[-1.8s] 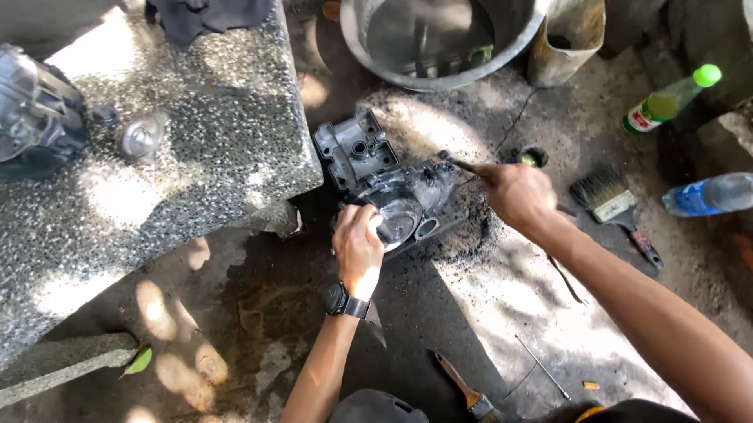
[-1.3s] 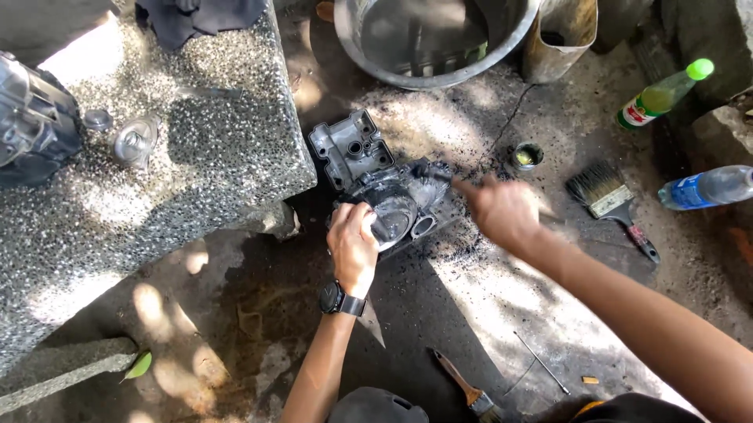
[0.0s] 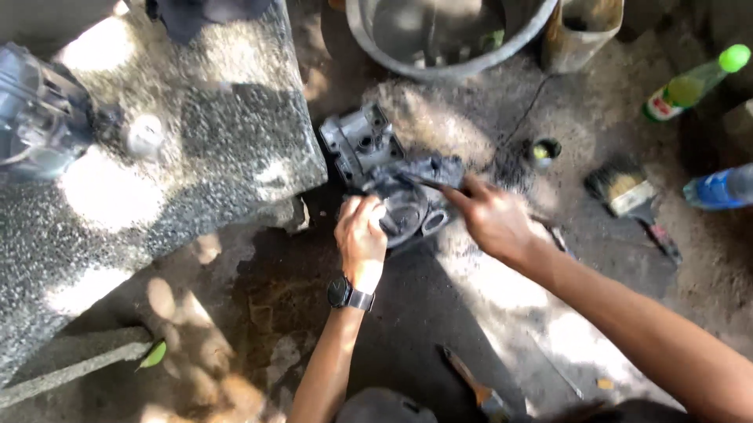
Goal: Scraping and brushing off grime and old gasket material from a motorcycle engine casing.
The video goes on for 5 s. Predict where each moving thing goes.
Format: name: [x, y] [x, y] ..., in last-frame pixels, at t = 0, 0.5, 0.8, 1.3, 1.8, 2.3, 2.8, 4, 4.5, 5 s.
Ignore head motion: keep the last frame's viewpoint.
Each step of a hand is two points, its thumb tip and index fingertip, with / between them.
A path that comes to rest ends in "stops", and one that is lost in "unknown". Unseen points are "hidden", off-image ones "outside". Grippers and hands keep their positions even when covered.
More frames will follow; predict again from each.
rounded metal engine clutch cover: [411, 200] [410, 198] [411, 196] [415, 198] [411, 198] [411, 198] [419, 200] [417, 193] [396, 194] [395, 191]
slim dark-handled wire brush: [453, 192] [479, 195] [468, 203] [463, 199] [470, 201] [462, 190] [514, 223] [490, 202] [480, 210] [498, 175]
left hand: [375, 208]/[380, 203] [375, 208]/[379, 203] [375, 206]/[380, 202] [377, 210]/[383, 202] [377, 211]/[380, 206] [374, 210]/[377, 205] [374, 207]/[379, 197] [371, 196]/[371, 192] [344, 182]/[346, 177] [347, 186]/[349, 180]
right hand: [465, 203]/[443, 188] [473, 201]/[460, 188] [473, 211]/[467, 202] [467, 204]/[456, 196] [473, 205]/[466, 196] [461, 195]/[450, 184] [512, 231]/[509, 212] [494, 206]/[489, 197] [484, 221]/[475, 214] [500, 181]/[497, 171]

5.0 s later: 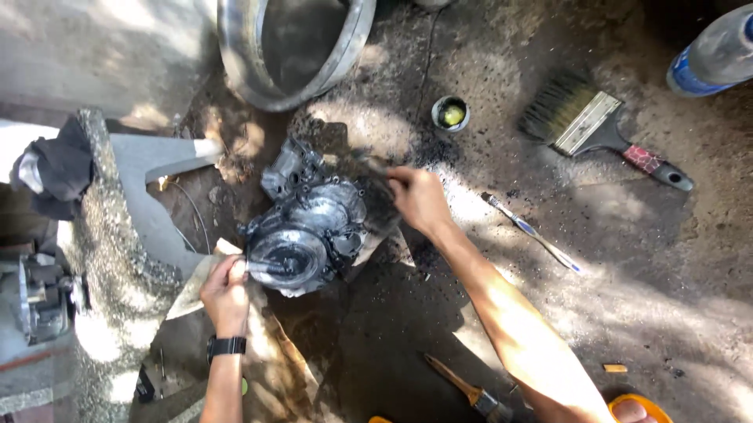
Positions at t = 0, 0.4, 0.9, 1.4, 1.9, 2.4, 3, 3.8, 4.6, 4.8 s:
rounded metal engine clutch cover: [306, 233] [301, 237] [297, 242] [297, 240] [304, 239] [309, 233] [307, 235] [288, 245] [332, 230] [341, 228]
slim dark-handled wire brush: [388, 175] [389, 202] [381, 230] [378, 234] [382, 237] [386, 250] [432, 265] [415, 297] [439, 285] [444, 293]
left hand: [241, 263]/[242, 256] [231, 266]/[231, 260] [226, 273]/[225, 266] [227, 275]/[226, 268] [234, 271]/[233, 264] [243, 254]/[245, 252] [241, 249]/[240, 244] [241, 255]/[241, 251] [267, 234]/[270, 236] [276, 222]/[280, 222]
right hand: [392, 182]/[387, 170] [394, 206]/[388, 202] [387, 236]/[385, 226] [382, 247]/[381, 235] [385, 245]/[385, 236] [389, 258]/[387, 248] [438, 276]/[437, 266] [403, 287]/[403, 276] [438, 285]/[435, 277] [442, 299]/[443, 283]

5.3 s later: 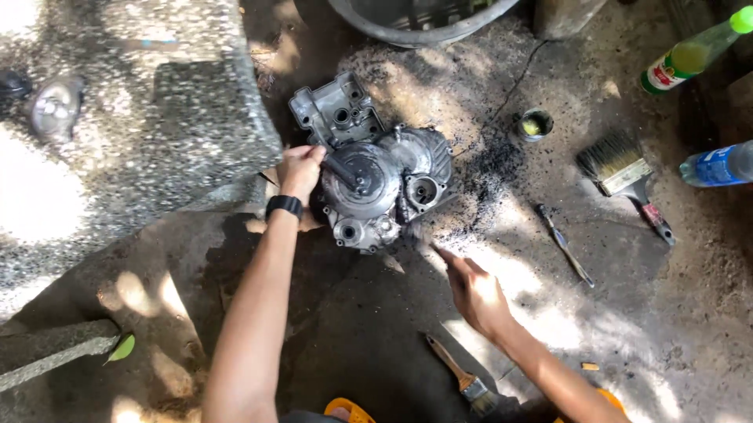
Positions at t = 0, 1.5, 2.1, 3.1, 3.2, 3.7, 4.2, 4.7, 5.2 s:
rounded metal engine clutch cover: [382, 186] [397, 174] [400, 169] [394, 168] [393, 166] [389, 163] [388, 160] stops
slim dark-handled wire brush: [452, 262] [453, 210] [461, 210] [442, 189] [446, 198] [436, 181] [482, 201] [449, 204] [452, 191]
left hand: [322, 149]/[322, 155] [336, 145]/[333, 154] [340, 145]/[345, 152] [331, 156]/[333, 160] [329, 154]/[331, 158] [328, 156]/[331, 160] [327, 159]/[330, 162] [323, 156]/[325, 161] [326, 147]/[329, 157]
right hand: [447, 270]/[436, 246] [444, 203]/[435, 177] [448, 206]/[446, 187] [435, 192]/[430, 177] [438, 192]/[437, 181] [432, 188]/[424, 163] [487, 211]/[477, 196] [442, 202]/[438, 192] [440, 191]/[437, 181]

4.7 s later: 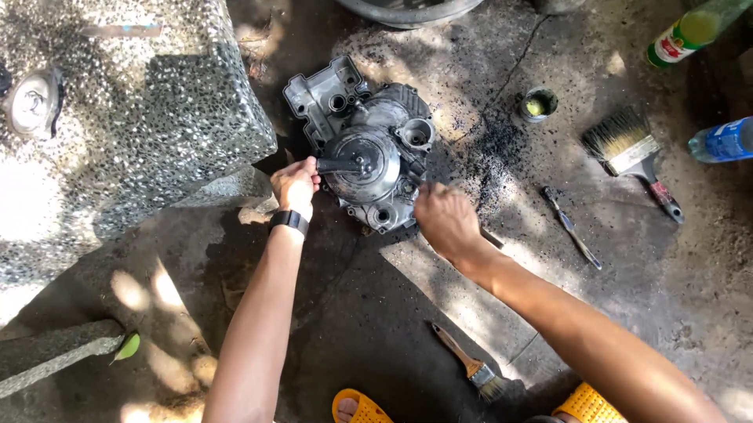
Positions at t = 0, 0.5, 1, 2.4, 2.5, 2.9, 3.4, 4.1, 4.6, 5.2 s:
slim dark-handled wire brush: [447, 206] [449, 192] [463, 195] [449, 208] [452, 212] [446, 211] [446, 210] [445, 218] [457, 227] [451, 228]
right hand: [440, 203]/[435, 193] [438, 192]/[433, 182] [441, 196]/[441, 189] [437, 197]/[434, 188] [440, 196]/[437, 190] [435, 202]/[436, 194] [429, 200]/[436, 199] [442, 215]/[427, 199] [451, 223]/[433, 207] [439, 223]/[430, 212]

